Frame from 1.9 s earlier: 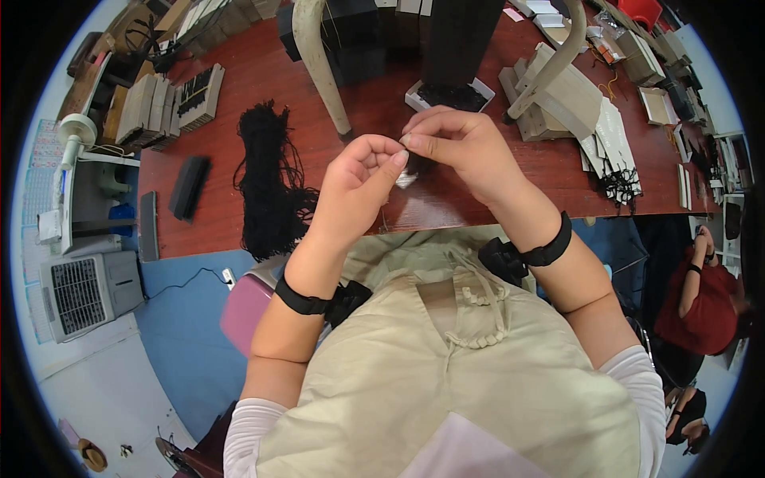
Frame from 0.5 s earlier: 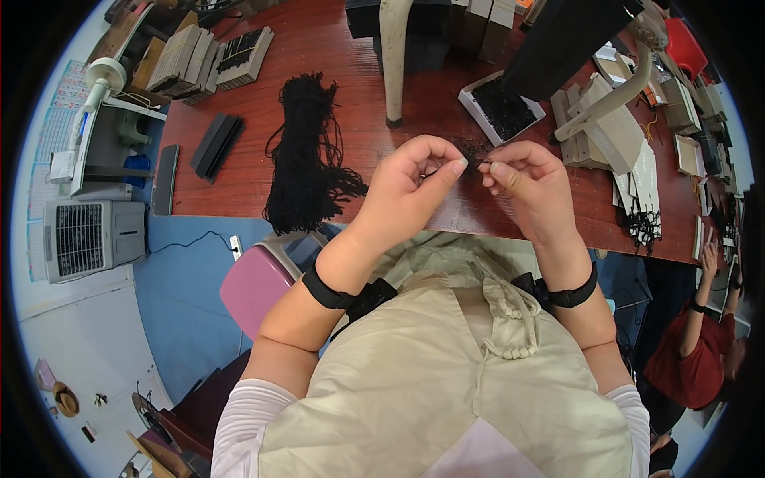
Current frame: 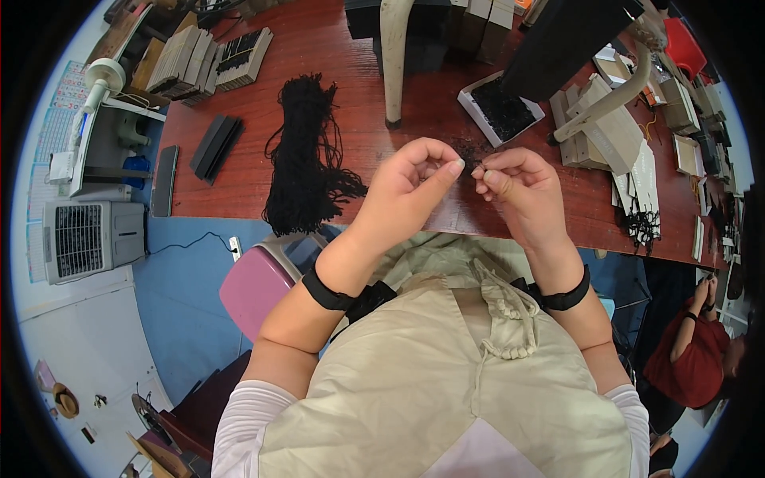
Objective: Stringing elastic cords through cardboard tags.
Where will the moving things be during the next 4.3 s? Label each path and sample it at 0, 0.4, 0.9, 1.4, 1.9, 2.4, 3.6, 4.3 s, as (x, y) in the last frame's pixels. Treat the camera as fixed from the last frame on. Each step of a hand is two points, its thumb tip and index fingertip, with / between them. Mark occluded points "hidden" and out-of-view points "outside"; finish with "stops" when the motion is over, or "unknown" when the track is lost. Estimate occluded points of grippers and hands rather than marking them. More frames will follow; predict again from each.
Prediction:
black elastic cord: hidden hidden (471, 171) (491, 203) (463, 176) (512, 172) (508, 169) (518, 185)
left hand: (457, 169)/(457, 164) (456, 171)/(457, 166) (461, 175)/(464, 167) (474, 203)/(478, 200) (478, 178)/(478, 166) (463, 177)/(462, 175) (461, 189)/(462, 181) (464, 188)/(472, 185)
right hand: (490, 176)/(487, 165) (493, 175)/(491, 163) (485, 179)/(482, 161) (510, 191)/(500, 183) (471, 205)/(470, 195) (478, 181)/(480, 177) (482, 180)/(492, 175) (480, 190)/(494, 189)

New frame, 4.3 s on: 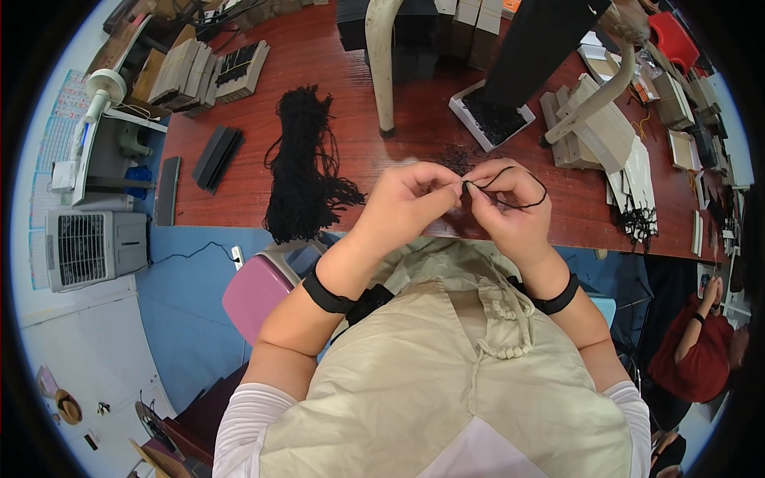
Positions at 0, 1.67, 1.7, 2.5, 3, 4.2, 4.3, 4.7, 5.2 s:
black elastic cord: (508, 188) (499, 181) (498, 181) (478, 231) (480, 226) (484, 200) (484, 201) (466, 204) (451, 196)
left hand: (456, 193)/(464, 190) (482, 205)/(488, 204) (481, 205)/(488, 206) (472, 232)/(475, 240) (469, 216)/(460, 242) (464, 214)/(462, 220) (466, 220)/(465, 225) (457, 196)/(466, 173) (443, 199)/(445, 212)
right hand: (471, 194)/(484, 192) (548, 171)/(535, 167) (544, 169)/(530, 162) (487, 228)/(476, 211) (491, 223)/(485, 222) (494, 202)/(494, 206) (494, 199)/(499, 205) (485, 222)/(486, 214) (592, 156)/(605, 133)

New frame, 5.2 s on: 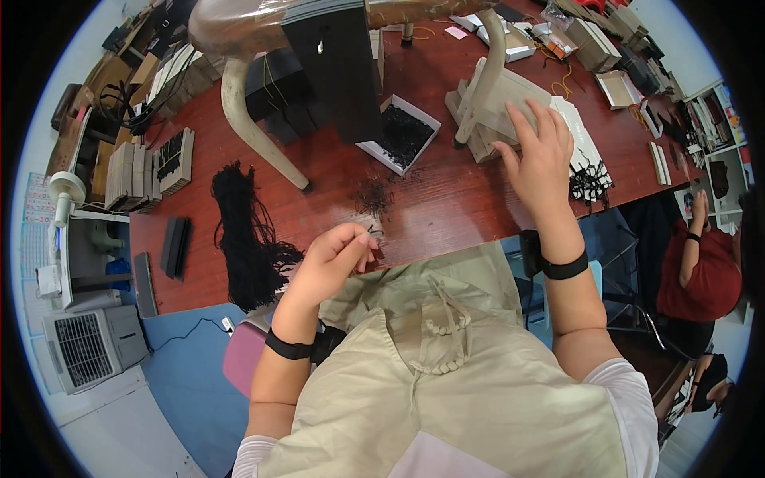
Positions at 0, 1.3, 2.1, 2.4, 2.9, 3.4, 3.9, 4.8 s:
black elastic cord: (374, 233) (348, 214) (347, 87) (334, 109) (339, 128) (334, 126) (329, 147) (335, 171)
gray cardboard tag: (526, 102) (576, 90) (384, 104) (386, 94) (398, 103) (385, 133) (379, 127) (329, 180)
black cardboard tag: hidden hidden hidden (329, 96) (367, 160) (349, 175) (347, 171) (344, 166)
left hand: (367, 239)/(374, 249) (337, 223)/(349, 220) (332, 134)/(352, 137) (306, 172)/(317, 172) (348, 159)/(334, 149) (342, 156)/(328, 155) (312, 181)/(326, 179) (322, 197)/(336, 203)
right hand: (505, 142)/(510, 114) (580, 99)/(583, 101) (357, 133)/(406, 84) (358, 106)/(398, 75) (384, 166)/(393, 133) (371, 191)/(341, 113) (393, 174)/(357, 121) (364, 192)/(349, 139)

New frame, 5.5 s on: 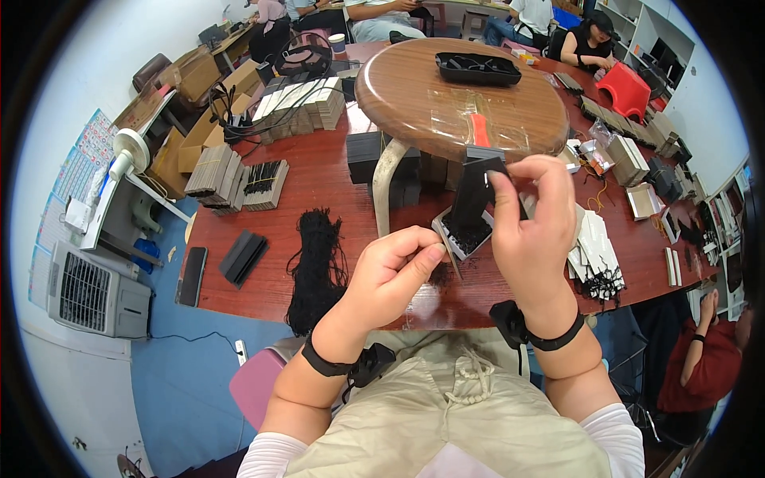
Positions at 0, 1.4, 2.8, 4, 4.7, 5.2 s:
black elastic cord: (446, 240) (465, 279) (432, 298) (613, 291) hidden hidden
gray cardboard tag: (451, 255) (445, 284) (414, 304) (623, 242) hidden hidden
left hand: (437, 253)/(442, 258) (414, 276)/(440, 259) (419, 315)/(421, 281) (384, 305)/(381, 302) (462, 281)/(451, 272) (439, 298)/(431, 289)
right hand: (503, 185)/(513, 179) (481, 261)/(461, 227) (450, 301)/(454, 309) (630, 273)/(623, 273) (487, 300)/(480, 281) (495, 271)/(489, 270)

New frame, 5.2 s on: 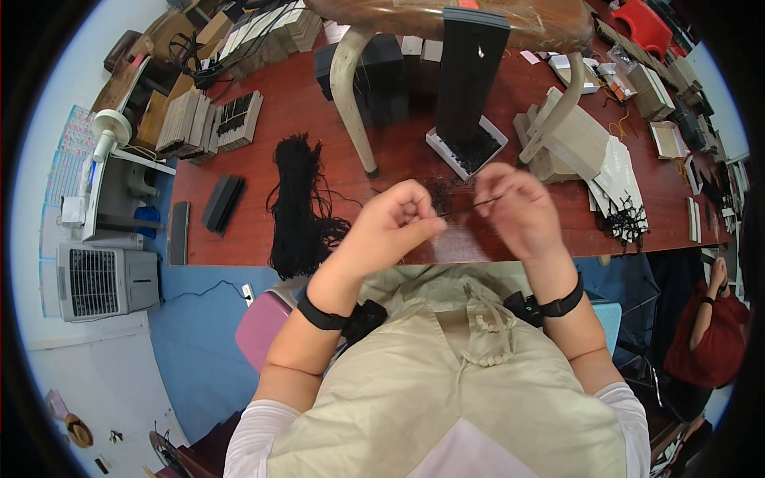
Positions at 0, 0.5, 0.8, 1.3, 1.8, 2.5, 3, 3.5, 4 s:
black elastic cord: (476, 204) (475, 203) (456, 218) (455, 216) (443, 195) (416, 202) (415, 213) (425, 203) (428, 207)
left hand: (436, 227)/(425, 216) (408, 236)/(419, 228) (441, 231)/(447, 231) (446, 235)/(450, 226) (432, 202)/(438, 199) (410, 206)/(415, 204) (423, 212)/(425, 207) (420, 208)/(421, 205) (421, 210)/(426, 209)
right hand: (505, 194)/(498, 193) (521, 195)/(518, 188) (471, 215)/(458, 208) (463, 210)/(452, 206) (453, 194)/(448, 188) (458, 217)/(456, 209) (444, 199)/(436, 196) (454, 197)/(447, 193) (467, 188)/(461, 184)

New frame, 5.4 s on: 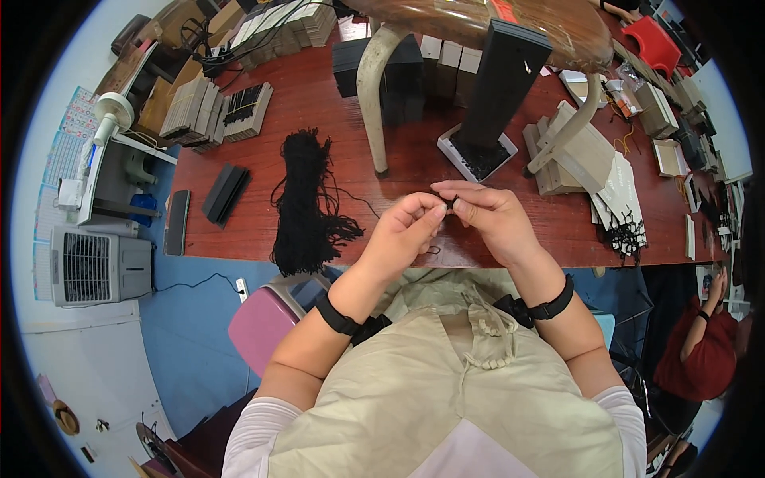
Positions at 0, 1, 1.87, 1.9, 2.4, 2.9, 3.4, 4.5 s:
black elastic cord: (445, 215) (443, 238) (449, 219) (451, 219) (466, 201) (471, 189) (469, 193) (455, 212)
left hand: (437, 210)/(443, 209) (448, 226)/(442, 226) (441, 219)/(440, 217) (441, 218)/(439, 215) (442, 218)/(447, 207) (447, 204)/(448, 199) (444, 204)/(450, 202) (441, 214)/(444, 217)
right hand: (456, 208)/(443, 194) (447, 233)/(447, 229) (460, 215)/(466, 219) (459, 215)/(465, 220) (461, 212)/(472, 210) (466, 200)/(474, 199) (467, 202)/(478, 200) (462, 217)/(457, 214)

